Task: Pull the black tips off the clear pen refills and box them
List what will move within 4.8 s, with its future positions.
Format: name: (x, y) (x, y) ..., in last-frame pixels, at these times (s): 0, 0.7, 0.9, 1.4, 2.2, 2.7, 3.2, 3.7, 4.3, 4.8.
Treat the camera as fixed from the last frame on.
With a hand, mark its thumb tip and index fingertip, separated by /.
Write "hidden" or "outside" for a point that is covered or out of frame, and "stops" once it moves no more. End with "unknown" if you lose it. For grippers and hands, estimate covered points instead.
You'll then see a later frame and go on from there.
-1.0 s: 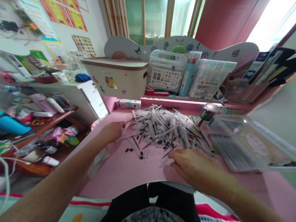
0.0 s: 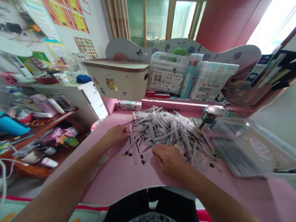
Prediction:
clear pen barrel: hidden hidden hidden hidden hidden (156, 133) (158, 134) (159, 134) (149, 128) (152, 130)
thin black ink refill: hidden (126, 137) (125, 137) (157, 148) (177, 133) (178, 128) (178, 128) (170, 131) hidden hidden
left hand: (128, 135)/(125, 137) (128, 134)/(126, 136) (127, 131)/(124, 133) (154, 155)/(153, 157) (129, 133)/(125, 135) (151, 139)/(152, 140) (153, 138)/(155, 137) (152, 138)/(154, 138) (146, 132)/(148, 132) (148, 134)/(151, 132)
right hand: (156, 156)/(154, 157) (157, 157)/(154, 159) (157, 157)/(154, 159) (159, 142)/(159, 143) (175, 128)/(174, 133) (192, 119)/(190, 124) (195, 118)/(193, 123) (182, 123)/(181, 123) (146, 165)/(142, 163) (143, 164)/(145, 164)

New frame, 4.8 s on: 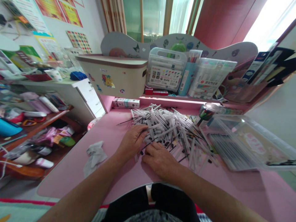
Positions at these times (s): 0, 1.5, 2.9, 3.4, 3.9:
clear pen barrel: (150, 128) (159, 134) (160, 133) (160, 134) (153, 128)
left hand: (147, 131)/(150, 130) (151, 137)/(155, 136) (151, 137)/(155, 136) (151, 137)/(155, 136) (147, 132)/(150, 130)
right hand: (142, 162)/(144, 162) (170, 132)/(167, 130) (169, 133)/(168, 136) (169, 132)/(171, 138) (173, 128)/(170, 133)

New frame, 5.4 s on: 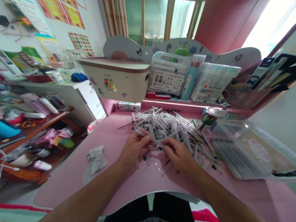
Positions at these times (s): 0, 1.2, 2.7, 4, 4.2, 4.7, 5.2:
left hand: (153, 136)/(148, 136) (159, 148)/(156, 143) (146, 133)/(146, 131) unknown
right hand: (165, 148)/(162, 149) (159, 149)/(156, 151) (231, 128)/(234, 137) (178, 136)/(175, 136) (180, 134)/(177, 135) (169, 142)/(165, 140) (171, 142)/(168, 142)

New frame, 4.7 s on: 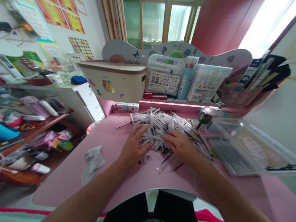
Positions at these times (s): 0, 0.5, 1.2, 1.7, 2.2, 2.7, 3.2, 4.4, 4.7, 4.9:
clear pen barrel: hidden (139, 133) (141, 134) (142, 134) (144, 132) (147, 134) (149, 136) (154, 132) stops
thin black ink refill: (147, 149) (147, 149) (147, 154) (151, 145) (175, 131) (175, 133) (169, 138) hidden hidden hidden
left hand: (150, 142)/(150, 128) (142, 133)/(143, 134) (143, 134)/(146, 131) (144, 134)/(146, 133) (144, 136)/(147, 133) (146, 137)/(150, 135) stops
right hand: (166, 141)/(162, 139) (167, 140)/(165, 141) (153, 150)/(154, 148) (159, 144)/(158, 146) (185, 133)/(182, 134) (187, 133)/(184, 135) (181, 138)/(178, 139) (150, 156)/(151, 158) (149, 160)/(152, 161) (154, 154)/(153, 156)

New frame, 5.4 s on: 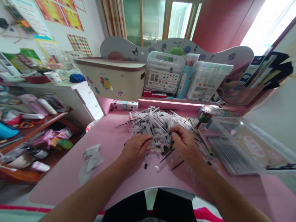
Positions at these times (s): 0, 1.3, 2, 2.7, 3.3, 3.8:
clear pen barrel: (159, 136) (158, 137) (159, 138) (159, 138) (159, 139) (150, 131)
right hand: (174, 133)/(169, 132) (170, 137)/(168, 134) (171, 135)/(171, 141) (171, 136)/(171, 141) (171, 136)/(170, 141) (174, 138)/(169, 136)

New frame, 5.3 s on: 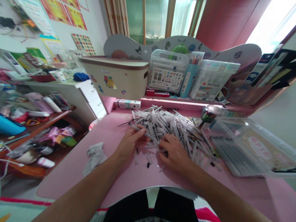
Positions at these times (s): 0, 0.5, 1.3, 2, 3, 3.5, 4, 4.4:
clear pen barrel: (145, 134) (146, 132) (149, 135) (150, 134) (252, 130) hidden hidden hidden
left hand: (147, 130)/(144, 132) (146, 131)/(148, 131) (151, 134)/(151, 134) (152, 133)/(151, 133) (155, 140)/(154, 134) stops
right hand: (161, 151)/(160, 151) (170, 135)/(168, 133) (165, 139)/(167, 140) (165, 136)/(167, 138) (268, 123)/(264, 133) (243, 133)/(264, 150) (247, 145)/(245, 151) (211, 147)/(207, 150)

